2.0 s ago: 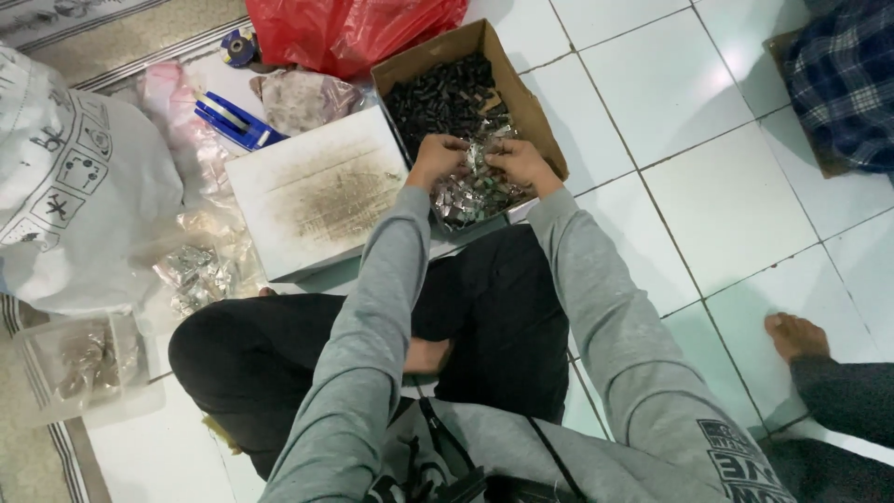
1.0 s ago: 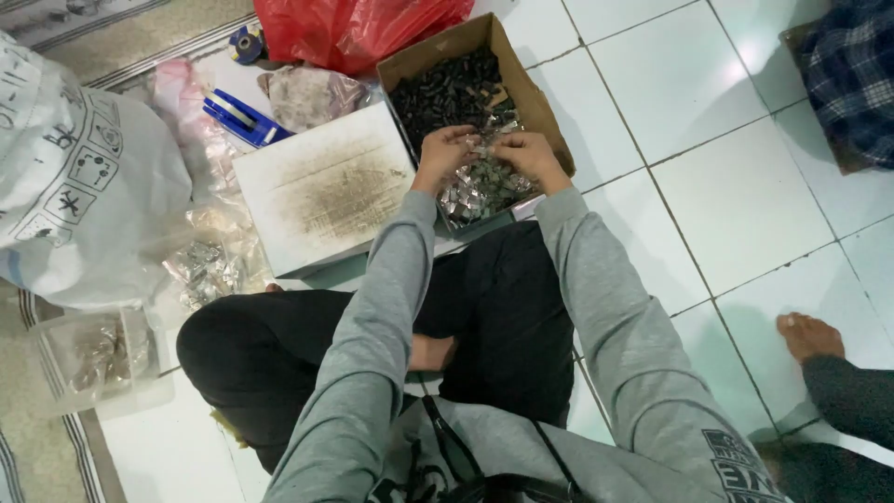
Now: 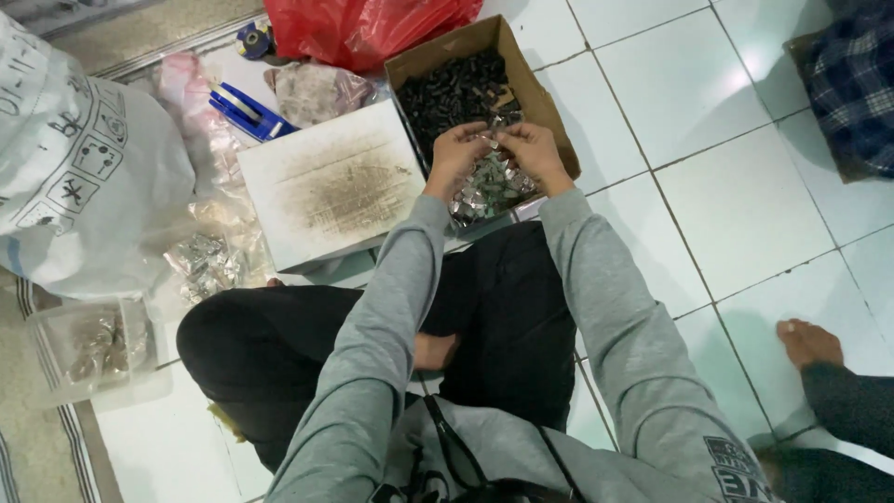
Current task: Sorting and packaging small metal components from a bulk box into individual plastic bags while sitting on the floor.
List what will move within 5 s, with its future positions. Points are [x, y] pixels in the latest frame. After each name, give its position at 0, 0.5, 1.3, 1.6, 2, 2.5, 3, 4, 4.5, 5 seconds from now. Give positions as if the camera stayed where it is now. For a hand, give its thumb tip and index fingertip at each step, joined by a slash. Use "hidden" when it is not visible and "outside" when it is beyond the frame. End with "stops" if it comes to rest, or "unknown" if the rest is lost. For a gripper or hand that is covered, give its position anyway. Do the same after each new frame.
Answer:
bunch of small silver metal clips: [489, 136] [484, 136] [345, 171] [341, 188] [345, 193] [350, 199] stops
left hand: [486, 139]/[483, 126] [479, 133]/[477, 121] [354, 175]/[355, 162] [347, 195]/[347, 175] [363, 178]/[361, 161] [475, 155]/[478, 139] [468, 152]/[472, 141] [503, 151]/[508, 141] [499, 148]/[506, 139] [491, 146]/[492, 146]
right hand: [498, 136]/[503, 137] [496, 140]/[500, 142] [471, 165]/[472, 160] [408, 201]/[407, 192] [507, 180]/[511, 159] [487, 190]/[480, 176] [511, 175]/[503, 172] [521, 144]/[520, 140] [518, 142]/[521, 144] [519, 149]/[518, 152]

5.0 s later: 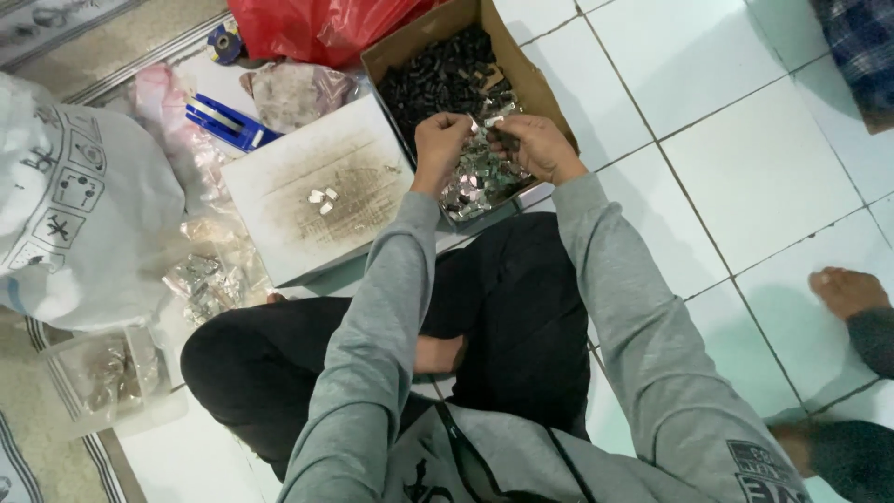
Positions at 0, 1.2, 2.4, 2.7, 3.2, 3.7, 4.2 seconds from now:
bunch of small silver metal clips: [486, 126] [484, 136] [491, 129] [490, 129] [487, 121] [425, 128] [330, 179]
left hand: [466, 124]/[468, 124] [466, 124]/[464, 125] [474, 118]/[476, 124] [479, 118]/[478, 121] [463, 119]/[465, 108] [387, 127]/[396, 112] [293, 189]/[302, 172]
right hand: [494, 124]/[493, 127] [503, 116]/[505, 126] [496, 134]/[497, 124] [498, 132]/[501, 131] [500, 105]/[480, 104] [445, 124]/[423, 103] [341, 174]/[333, 156]

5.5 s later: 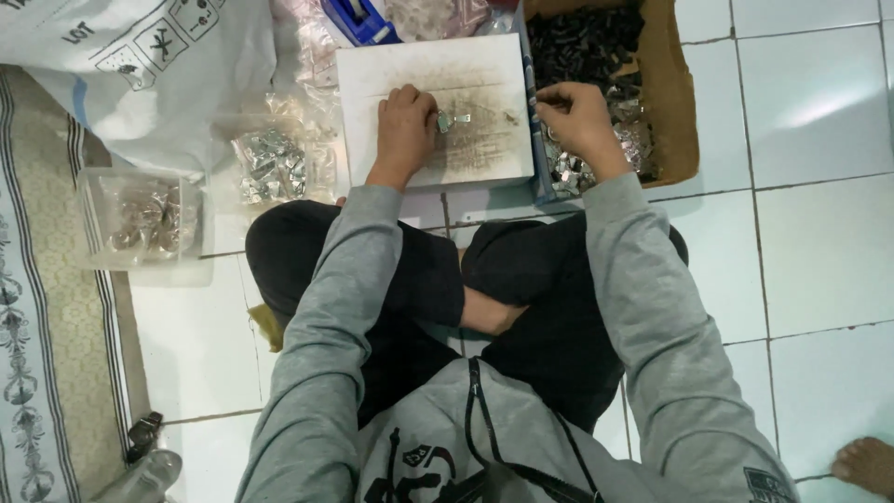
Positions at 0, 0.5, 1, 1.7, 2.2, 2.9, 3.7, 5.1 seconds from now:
left hand: [432, 117]/[434, 113] [577, 127]/[584, 121] [620, 107]/[628, 98] [587, 116]/[594, 110] [612, 126]/[604, 126] [620, 133]/[615, 117] [612, 115]/[615, 119] [625, 123]/[618, 126]
right hand: [542, 110]/[543, 99] [693, 140]/[695, 141] [610, 161]/[620, 150] [580, 160]/[573, 156] [638, 132]/[637, 122] [638, 128]/[644, 120] [650, 130]/[653, 120] [650, 120]/[650, 121]

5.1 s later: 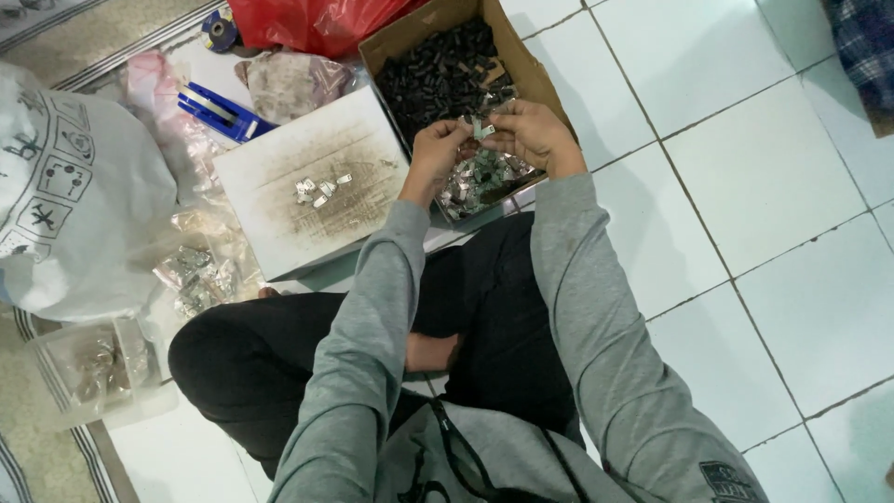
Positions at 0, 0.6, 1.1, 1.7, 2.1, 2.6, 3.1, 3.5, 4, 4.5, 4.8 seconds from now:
bunch of small silver metal clips: [479, 130] [479, 132] [470, 129] [458, 141] [446, 138] [426, 144] [339, 154] [343, 170] hidden hidden hidden
left hand: [470, 126]/[469, 130] [474, 129]/[471, 131] [461, 118]/[458, 127] [451, 126]/[459, 119] [429, 121]/[447, 116] [423, 118]/[428, 112] [342, 148]/[340, 135] [324, 159]/[332, 139] [313, 134]/[320, 123] [393, 150]/[399, 135] [406, 144]/[412, 130]
right hand: [489, 116]/[494, 115] [487, 119]/[495, 117] [487, 120]/[498, 116] [478, 126]/[478, 117] [470, 130]/[456, 112] [446, 135]/[424, 102] [459, 111]/[451, 92] [475, 93]/[471, 83] [506, 123]/[502, 108] [487, 162]/[492, 141] [488, 158]/[497, 155]

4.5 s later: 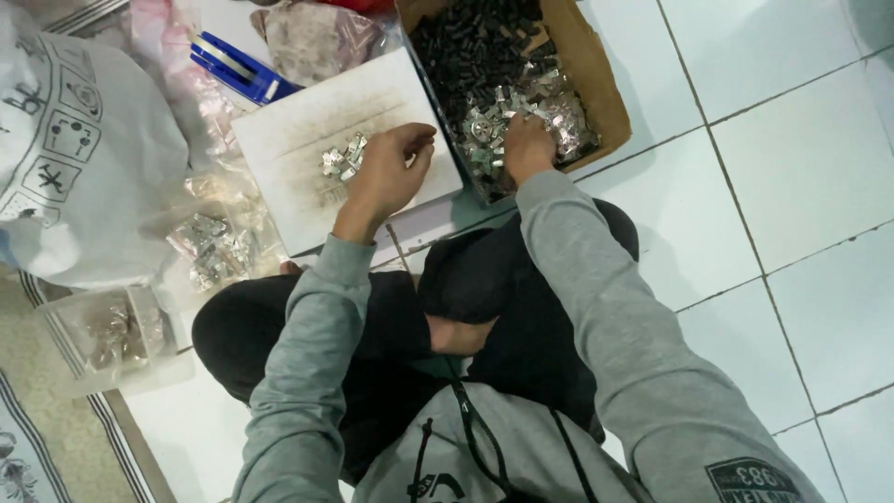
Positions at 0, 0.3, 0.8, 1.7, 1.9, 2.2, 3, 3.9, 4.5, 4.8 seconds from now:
left hand: [426, 148]/[433, 130] [441, 142]/[449, 125] [497, 136]/[502, 127] [510, 142]/[510, 122] [506, 131]/[511, 123] [514, 122]/[517, 121] [493, 113]/[510, 101] [513, 103]/[519, 99] [510, 102]/[518, 111] [503, 97]/[517, 106]
right hand: [518, 151]/[525, 128] [518, 146]/[528, 142] [530, 147]/[527, 145] [533, 141]/[524, 128] [533, 135]/[527, 126] [528, 129]/[527, 122] [548, 113]/[532, 103] [554, 105]/[531, 88] [560, 87]/[537, 73] [555, 81]/[536, 69]

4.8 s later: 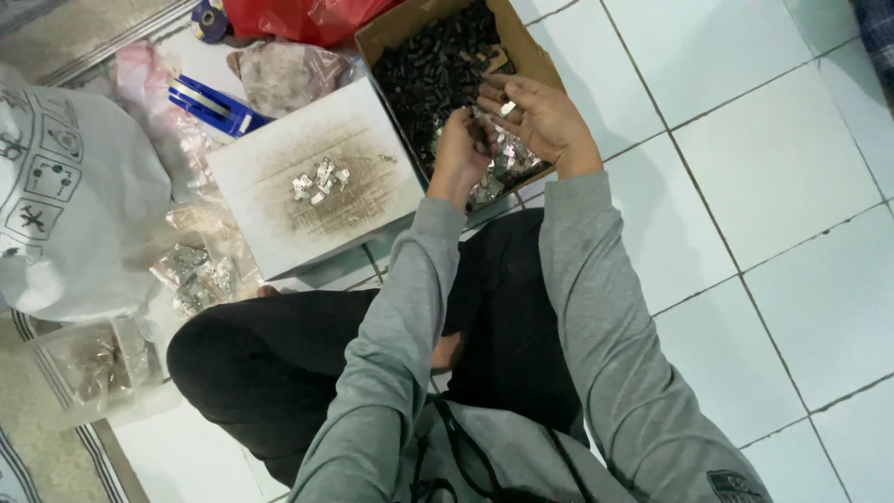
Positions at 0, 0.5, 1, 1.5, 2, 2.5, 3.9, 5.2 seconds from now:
bunch of small silver metal clips: [483, 130] [476, 136] [417, 137] [360, 160] hidden hidden hidden hidden
left hand: [468, 113]/[481, 120] [460, 117]/[479, 113] [406, 133]/[411, 119] [337, 153]/[344, 144] [310, 178]/[310, 157] [403, 157]/[407, 131] [492, 130]/[496, 124] [491, 109]/[493, 107]
right hand: [509, 92]/[491, 83] [512, 106]/[514, 97] [421, 119]/[425, 129] [357, 122]/[356, 140] [376, 126]/[378, 127] [536, 128]/[535, 104] [514, 132]/[512, 130] [509, 107]/[513, 113]

